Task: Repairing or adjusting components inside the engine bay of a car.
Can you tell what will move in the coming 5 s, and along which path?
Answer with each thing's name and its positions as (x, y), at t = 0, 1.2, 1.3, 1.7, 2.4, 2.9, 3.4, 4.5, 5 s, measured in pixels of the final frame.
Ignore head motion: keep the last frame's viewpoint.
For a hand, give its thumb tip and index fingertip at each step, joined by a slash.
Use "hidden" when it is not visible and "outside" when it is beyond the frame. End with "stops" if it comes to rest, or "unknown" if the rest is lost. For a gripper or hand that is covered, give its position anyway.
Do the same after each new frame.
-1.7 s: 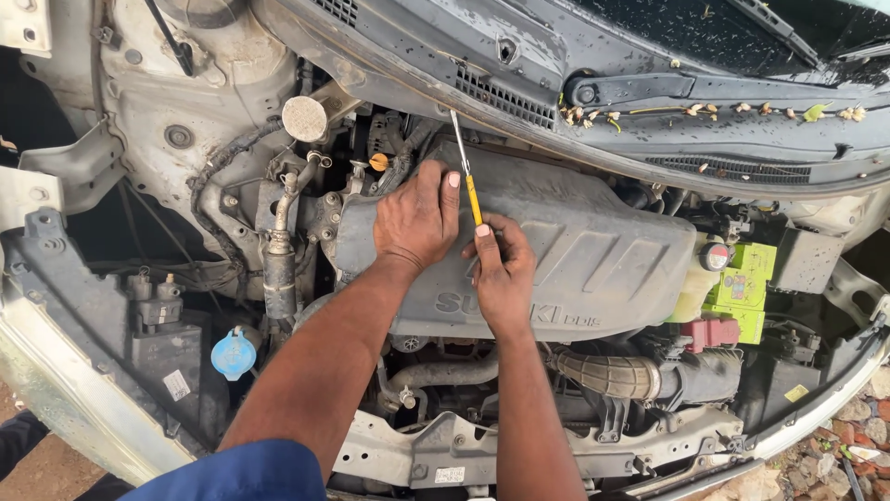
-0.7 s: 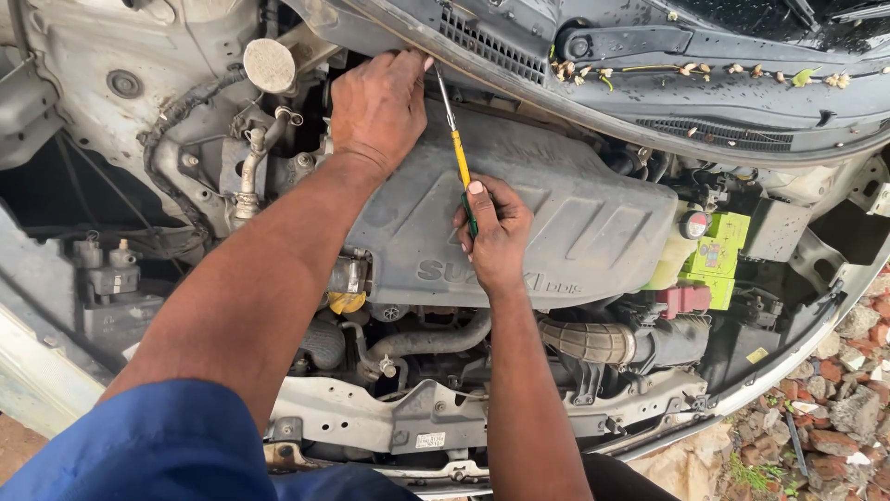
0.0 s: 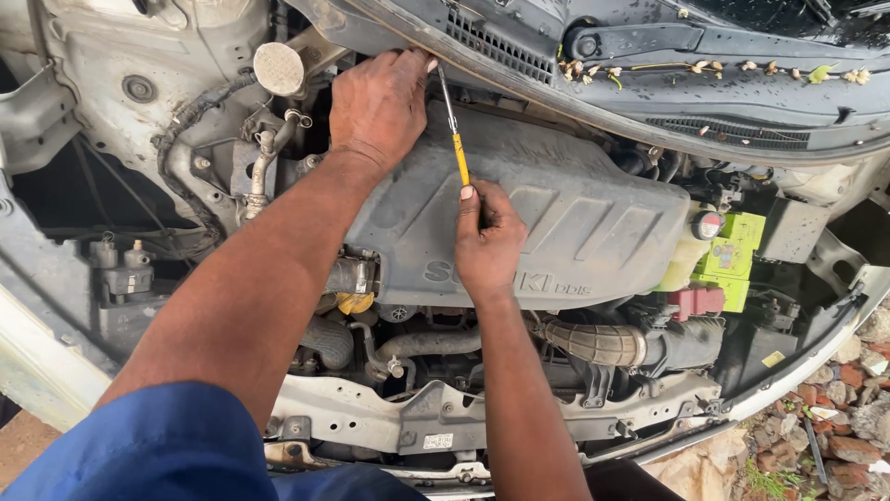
screwdriver with yellow shaft sleeve and green handle: (460, 157) (471, 160) (470, 161) (471, 163) (548, 224) (631, 202) (626, 181) (612, 179) (629, 203)
left hand: (420, 76)/(419, 65) (389, 135)/(370, 123) (395, 140)/(373, 127) (396, 145)/(374, 135) (401, 144)/(381, 134) (409, 140)/(387, 134) (412, 136)/(389, 130) (408, 131)/(386, 129) (409, 129)/(386, 128)
right hand: (466, 190)/(463, 184) (478, 194)/(463, 192) (478, 195)/(463, 193) (478, 196)/(463, 194) (539, 265)/(529, 251) (622, 232)/(625, 212) (615, 209)/(608, 192) (600, 205)/(591, 186) (616, 216)/(597, 199)

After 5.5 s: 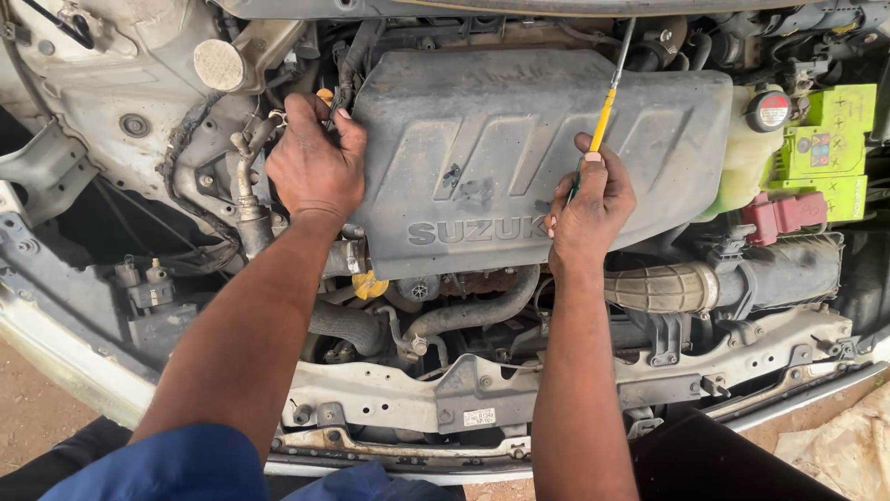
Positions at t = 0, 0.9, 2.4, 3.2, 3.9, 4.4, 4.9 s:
right hand: (593, 154)/(575, 140) (590, 153)/(576, 135) (592, 150)/(628, 123) (639, 149)/(601, 125) (597, 140)/(581, 125) (592, 139)/(584, 125) (583, 146)/(608, 130)

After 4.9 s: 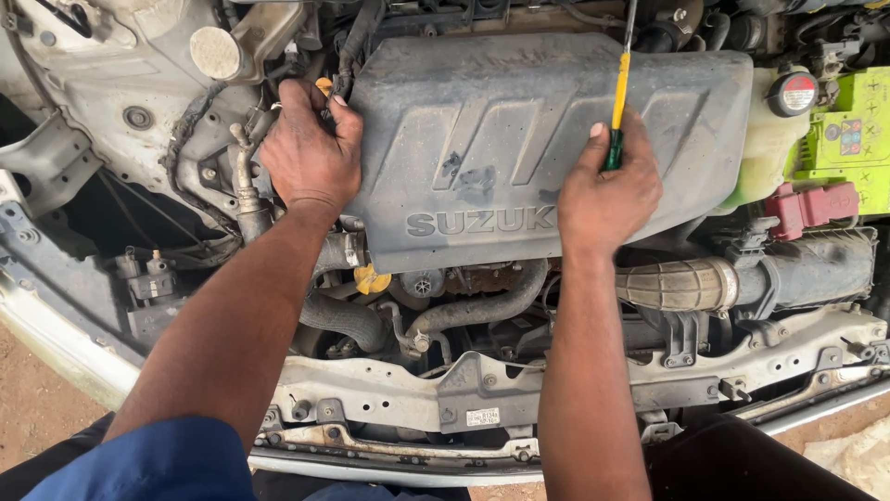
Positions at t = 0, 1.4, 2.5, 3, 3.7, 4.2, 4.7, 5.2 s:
screwdriver with yellow shaft sleeve and green handle: (622, 86) (625, 93) (670, 133) (702, 138) (692, 137) (681, 135) (671, 139) (673, 137)
left hand: (338, 99)/(312, 100) (332, 102)/(306, 103) (329, 112)/(304, 109) (499, 74)/(474, 71) (662, 10)/(609, 22) outside/(623, 2) outside/(618, 26) (642, 3)/(605, 20)
right hand: (601, 129)/(629, 112) (635, 128)/(599, 122) (651, 157)/(642, 132) (673, 160)/(664, 140) (667, 162)/(655, 150) (658, 161)/(644, 148) (650, 163)/(635, 155) (651, 161)/(638, 148)

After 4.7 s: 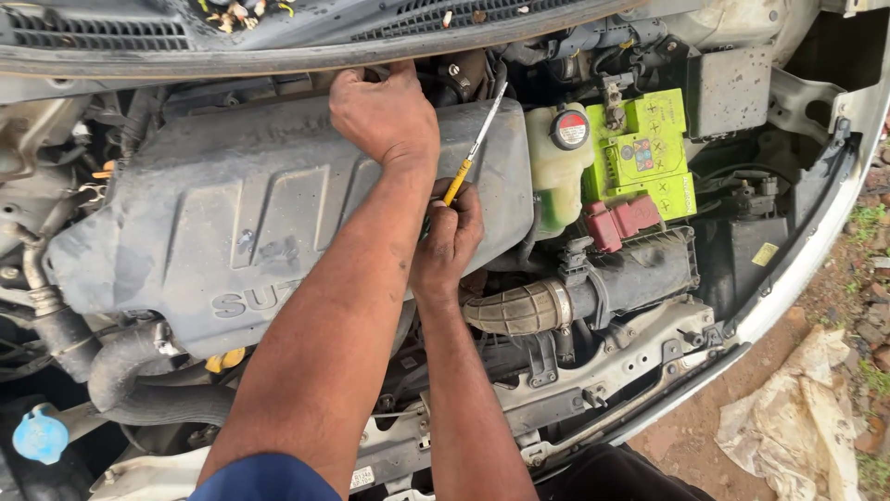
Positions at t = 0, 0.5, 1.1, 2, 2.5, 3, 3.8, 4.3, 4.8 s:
screwdriver with yellow shaft sleeve and green handle: (458, 181) (458, 179) (457, 180) (419, 150) (422, 151) (433, 133) (416, 152) (438, 133) (457, 114)
left hand: (401, 45)/(390, 79) (407, 57)/(379, 74) (408, 51)/(391, 69) (376, 81)/(363, 89) (374, 83)/(368, 63) (374, 86)/(371, 66) (373, 64)/(373, 83) (369, 55)/(367, 73) (372, 61)/(370, 81)
right hand: (444, 206)/(430, 200) (444, 203)/(430, 193) (442, 204)/(427, 192) (415, 194)/(425, 154) (422, 194)/(428, 149) (445, 191)/(443, 135) (436, 181)/(419, 151) (449, 173)/(447, 125) (475, 147)/(466, 101)

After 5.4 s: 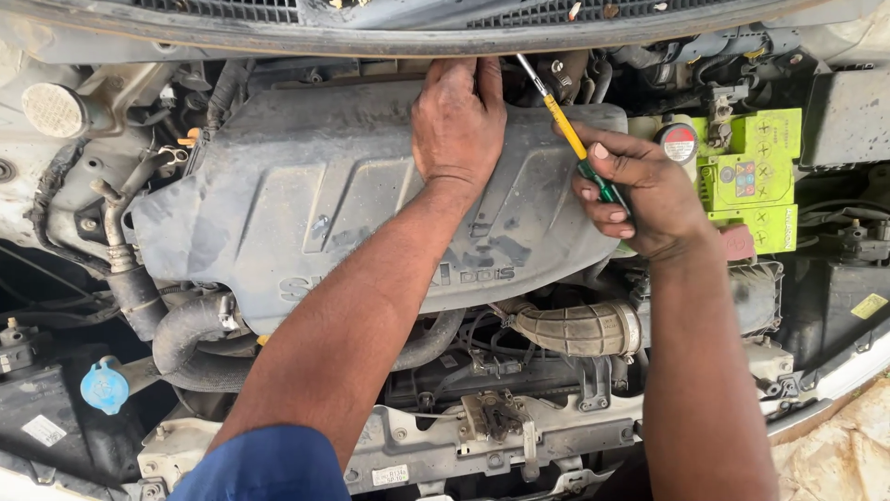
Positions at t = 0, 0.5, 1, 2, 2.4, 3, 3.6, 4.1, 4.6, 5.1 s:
screwdriver with yellow shaft sleeve and green handle: (566, 129) (566, 148) (584, 150) (636, 159) (429, 362) (372, 458) (594, 190) (688, 25) (691, 19) outside
left hand: (492, 58)/(481, 70) (496, 55)/(474, 77) (505, 64)/(478, 59) outside outside outside (146, 142)/(183, 167) (170, 31)/(202, 82) (176, 38)/(205, 71) (164, 32)/(174, 57)
right hand: (596, 150)/(570, 129) (567, 188)/(566, 151) (560, 186)/(578, 158) (618, 219)/(638, 185) (379, 438)/(387, 393) outside/(323, 495) (557, 243)/(578, 218) (711, 56)/(685, 39) (721, 31)/(699, 17) (263, 143)/(270, 93)

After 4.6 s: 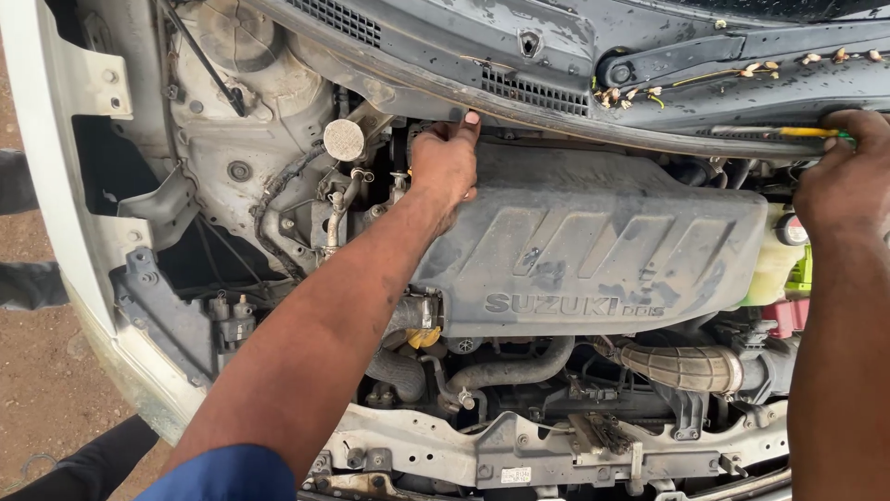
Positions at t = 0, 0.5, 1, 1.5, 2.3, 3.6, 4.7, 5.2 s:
screwdriver with yellow shaft sleeve and green handle: (804, 132) (793, 117) (793, 117) (793, 117) (793, 117) (793, 117) (776, 123) (782, 157)
left hand: (476, 111)/(474, 133) (469, 107)/(462, 122) (468, 123)/(453, 120) (462, 121)/(454, 115) (463, 101)/(461, 128) (518, 193)/(495, 207) stops
right hand: (844, 147)/(828, 137) (540, 191)/(552, 157) (508, 159)/(521, 117) (517, 165)/(513, 108) (501, 145)/(508, 109) (865, 155)/(886, 144) (798, 126)/(785, 136) (826, 166)/(819, 186)

